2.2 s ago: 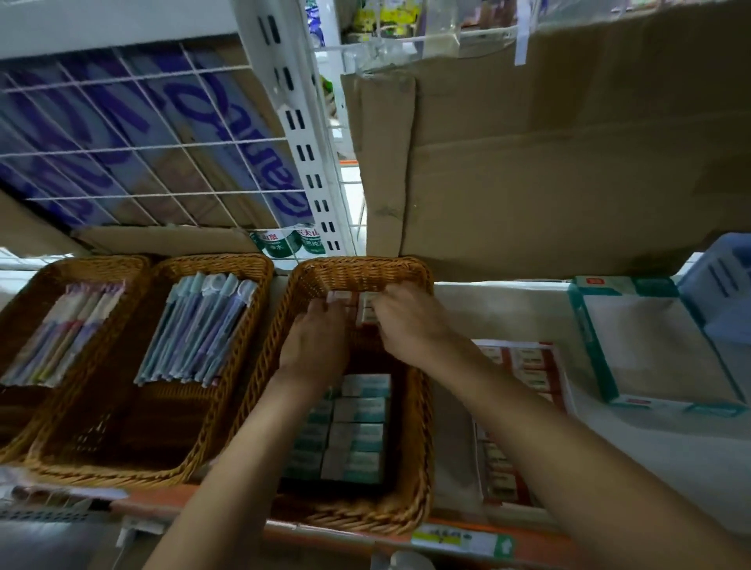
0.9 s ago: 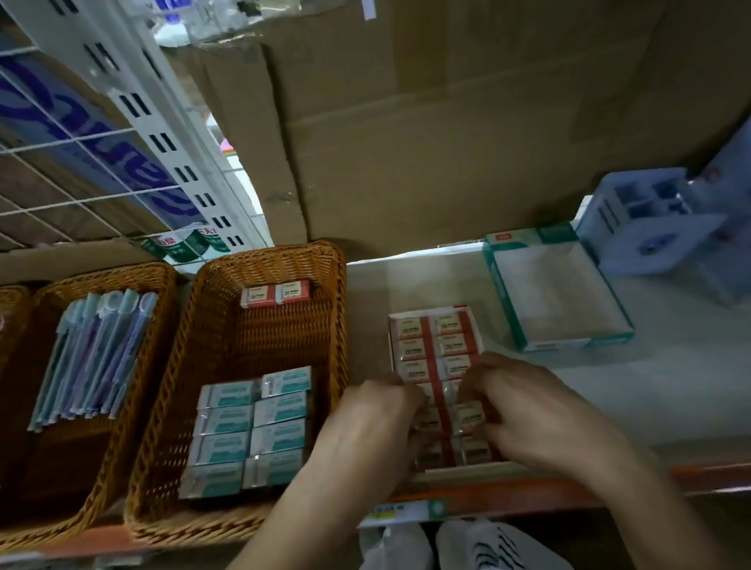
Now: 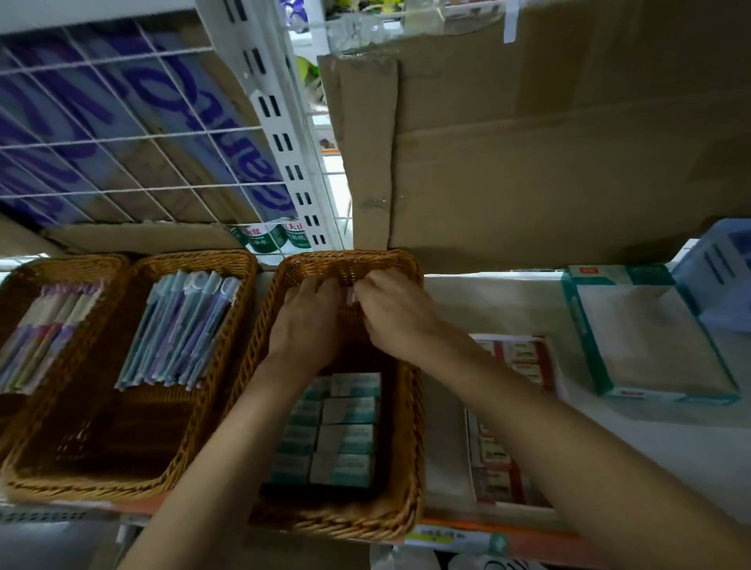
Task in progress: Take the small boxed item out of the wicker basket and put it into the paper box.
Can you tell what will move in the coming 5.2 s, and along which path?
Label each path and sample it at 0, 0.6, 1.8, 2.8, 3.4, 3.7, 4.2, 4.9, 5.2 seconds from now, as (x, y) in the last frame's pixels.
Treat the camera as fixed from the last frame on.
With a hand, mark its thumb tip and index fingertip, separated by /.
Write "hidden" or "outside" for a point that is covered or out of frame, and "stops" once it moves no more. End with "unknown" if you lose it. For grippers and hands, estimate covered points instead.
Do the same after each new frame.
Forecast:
red and white eraser: (345, 295) (343, 299) (498, 481) hidden hidden hidden (452, 355) stops
red and white eraser: (370, 294) (384, 294) (552, 484) (495, 350) stops
red paper eraser box: (516, 421) (516, 421) (516, 421) (474, 317) stops
teal and white paper box: (648, 334) (648, 334) (648, 334) (648, 334) (604, 422) (596, 433) stops
teal and white eraser: (302, 387) (302, 387) (302, 387) (302, 387) (302, 387) (302, 387) (311, 376) (326, 357) (461, 349)
teal and white eraser: (356, 384) (356, 384) (356, 384) (356, 384) (356, 384) (356, 384) (357, 384) (368, 355) (515, 346)
left hand: (337, 312)/(340, 276) (344, 309)/(343, 283) (502, 485)/(519, 452) (481, 358)/(482, 333) (530, 394)/(535, 360) (510, 397)/(523, 375) (327, 401)/(349, 350) (319, 357)/(332, 333) (460, 356)/(473, 302)
right hand: (364, 313)/(355, 290) (392, 297)/(381, 285) (532, 499)/(523, 460) (555, 339)/(563, 309) (530, 460)/(519, 424) (507, 467)/(499, 434) (367, 383)/(353, 356) (371, 352)/(345, 343) (502, 357)/(493, 330)

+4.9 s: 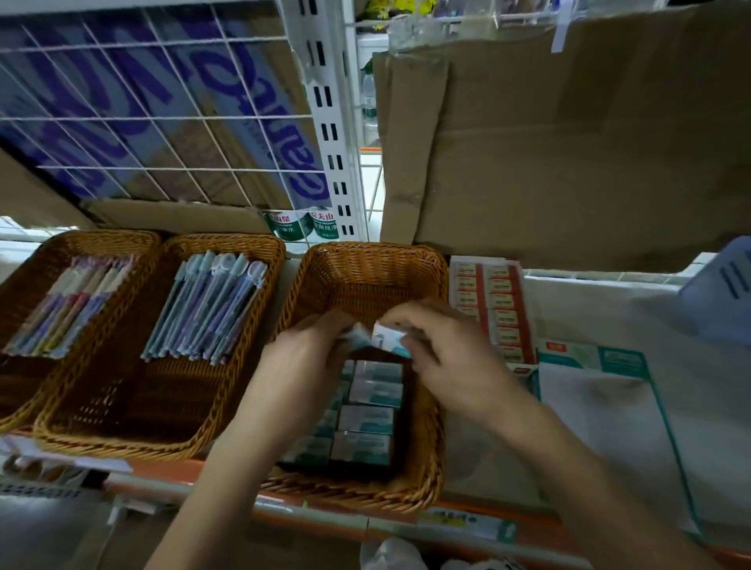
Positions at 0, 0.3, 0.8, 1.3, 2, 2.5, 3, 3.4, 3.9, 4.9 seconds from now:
teal and white eraser: (356, 336) (488, 336) (581, 372) (573, 378) stops
teal and white eraser: (392, 340) (540, 340) (612, 382) (606, 387) (621, 390) stops
teal and white eraser: hidden hidden hidden hidden (351, 370) (334, 371) (438, 346) (599, 393) (599, 404) (581, 417)
teal and white eraser: hidden hidden hidden hidden (389, 371) (364, 382) (470, 349) (615, 391) (622, 412) (640, 430)
left hand: (347, 336)/(361, 315) (484, 344)/(500, 293) (545, 413)/(557, 377) (542, 425)/(548, 397) (476, 378)/(488, 357) (322, 387)/(327, 353) (423, 355)/(441, 308) (571, 389)/(579, 350) (548, 427)/(557, 404) (344, 425)/(338, 370)
right hand: (398, 335)/(374, 325) (524, 348)/(519, 320) (622, 407)/(613, 374) (625, 422)/(616, 394) (526, 367)/(508, 345) (379, 387)/(364, 373) (449, 362)/(441, 321) (617, 408)/(593, 366) (652, 470)/(625, 422) (374, 430)/(367, 409)

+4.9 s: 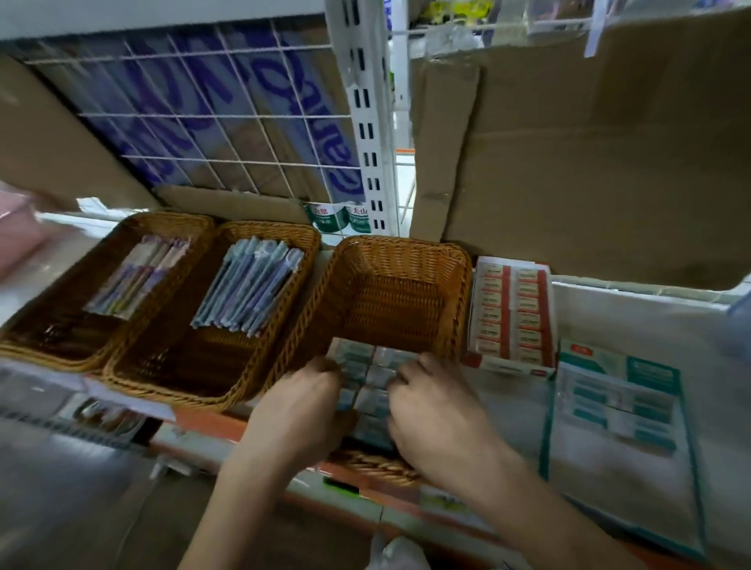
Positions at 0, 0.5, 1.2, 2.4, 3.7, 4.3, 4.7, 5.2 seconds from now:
teal and white eraser: (345, 397) (386, 341) (603, 431) (588, 436) stops
teal and white eraser: (374, 402) (433, 353) (658, 451) hidden (652, 455) stops
teal and white eraser: hidden hidden hidden hidden hidden (453, 366) (594, 431) (610, 468)
teal and white eraser: hidden hidden hidden hidden (383, 411) (532, 379) (663, 448) (661, 485)
left hand: (358, 402)/(358, 351) (380, 338)/(394, 312) (595, 424)/(613, 401) (568, 430)/(577, 409) (357, 426)/(338, 398) (470, 367)/(470, 355) (598, 447)/(623, 409) (606, 448)/(617, 425)
right hand: (385, 409)/(381, 390) (439, 348)/(419, 326) (652, 457)/(652, 429) (589, 434)/(587, 390) (380, 399)/(370, 380) (509, 387)/(496, 352) (639, 466)/(632, 426) (650, 536)/(652, 494)

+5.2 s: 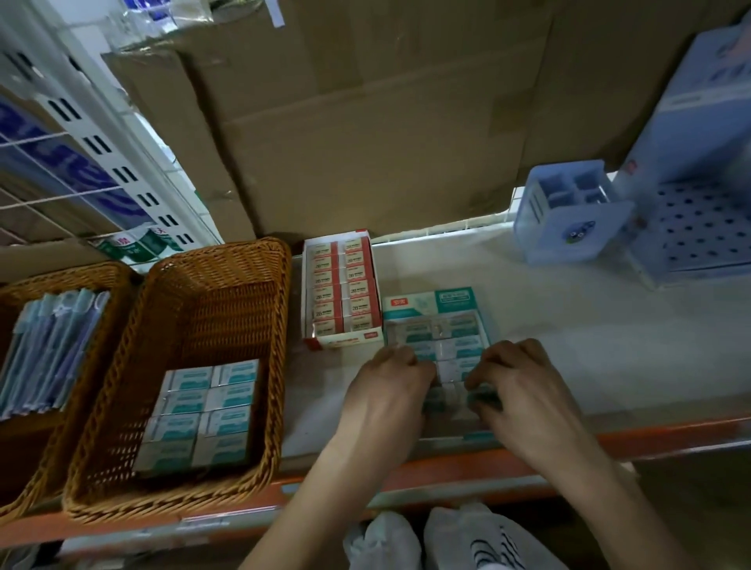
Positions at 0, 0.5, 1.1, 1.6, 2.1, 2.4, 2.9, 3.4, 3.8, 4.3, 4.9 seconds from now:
teal and white eraser: hidden (178, 383) (202, 365) (222, 350) (421, 412) (426, 420) (429, 423) (422, 424) stops
teal and white eraser: hidden (228, 374) (247, 354) (264, 336) (468, 396) (474, 415) (473, 417) (477, 418) stops
teal and white eraser: hidden hidden hidden hidden hidden hidden hidden (181, 385) (242, 363) (314, 338) (398, 308)
teal and white eraser: hidden hidden hidden hidden hidden hidden hidden (231, 378) (211, 382) (199, 379) (445, 298)
left hand: (430, 383)/(437, 358) (400, 373)/(405, 354) (184, 393)/(195, 353) (217, 348)/(237, 321) (421, 387)/(424, 373) (422, 393)/(420, 385) (412, 404)/(425, 388) (395, 367)/(408, 349) (203, 394)/(209, 348) (192, 375)/(203, 356) (405, 304)/(414, 295)
right hand: (482, 439)/(473, 404) (409, 363)/(402, 350) (235, 387)/(226, 376) (256, 334)/(239, 309) (455, 401)/(440, 370) (470, 396)/(461, 382) (483, 392)/(475, 395) (396, 362)/(390, 352) (238, 370)/(237, 364) (227, 364)/(213, 351) (450, 305)/(448, 289)

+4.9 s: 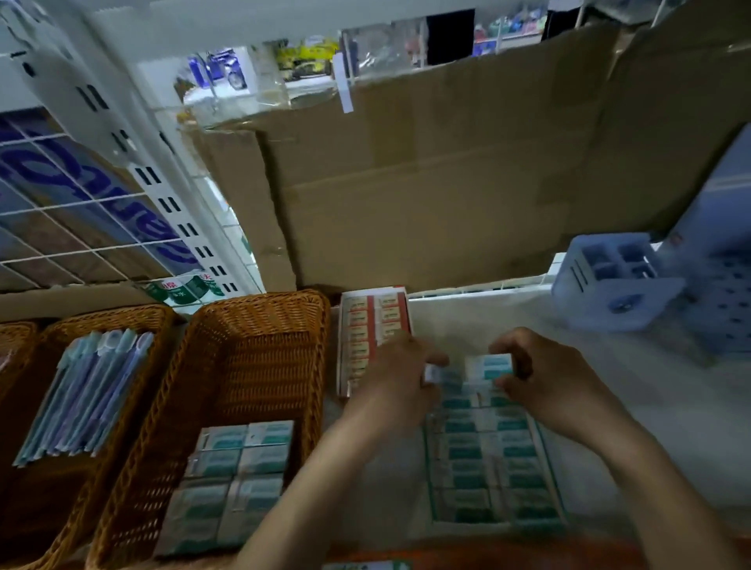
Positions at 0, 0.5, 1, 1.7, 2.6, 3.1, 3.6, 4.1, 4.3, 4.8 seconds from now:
teal and white eraser: (441, 376) (460, 392) (455, 394) (448, 394) stops
teal and white eraser: (489, 367) (503, 393) (491, 392) (499, 392) stops
teal and white eraser: hidden hidden (222, 436) hidden (313, 404) (459, 414) (462, 413) (457, 415) stops
teal and white eraser: hidden hidden (269, 432) (260, 435) (362, 395) (504, 410) (501, 411) (503, 415) stops
left hand: (447, 370)/(455, 360) (458, 378)/(463, 353) (445, 433)/(442, 417) (237, 442)/(253, 397) (319, 411)/(332, 368) (464, 404)/(474, 376) (464, 409)/(462, 386) (378, 412)/(385, 384) (259, 467)/(274, 418) (203, 510)/(221, 467)
right hand: (492, 373)/(490, 356) (508, 396)/(503, 377) (498, 387)/(489, 383) (252, 424)/(244, 410) (345, 406)/(328, 382) (507, 423)/(502, 393) (516, 455)/(518, 421) (380, 426)/(365, 398) (268, 459)/(261, 440) (236, 502)/(222, 480)

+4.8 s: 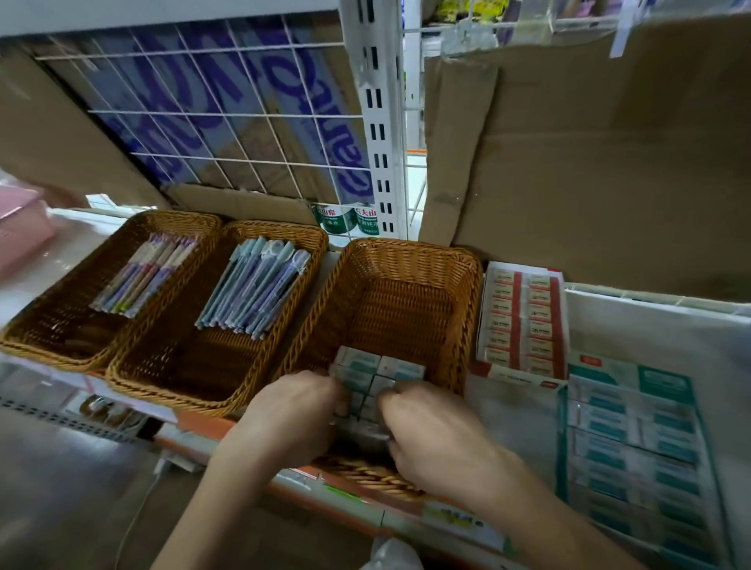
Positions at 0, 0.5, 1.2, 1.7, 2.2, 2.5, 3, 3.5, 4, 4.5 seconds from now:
teal and white eraser: hidden (476, 359) (599, 446) stops
teal and white eraser: (374, 409) (560, 365) (683, 468) (678, 469) stops
teal and white eraser: hidden hidden (371, 361) (371, 361) (430, 368) (470, 373) (549, 383) (627, 476) (617, 476) (620, 478)
teal and white eraser: hidden hidden (386, 366) (386, 366) (386, 366) (391, 367) (614, 392) (673, 495) stops
left hand: (343, 413)/(360, 384) (475, 366)/(503, 328) (613, 443)/(620, 413) (595, 422)/(600, 394) (356, 374)/(370, 327) (359, 359)/(374, 333) (535, 385)/(576, 352) (630, 476)/(641, 438) (616, 472)/(617, 439) (627, 474)/(620, 444)
right hand: (382, 418)/(369, 395) (535, 369)/(530, 348) (688, 507)/(677, 460) (603, 433)/(587, 406) (406, 370)/(392, 339) (412, 373)/(395, 354) (616, 396)/(599, 372) (690, 503)/(689, 465) (678, 494)/(665, 454) (669, 495)/(666, 474)

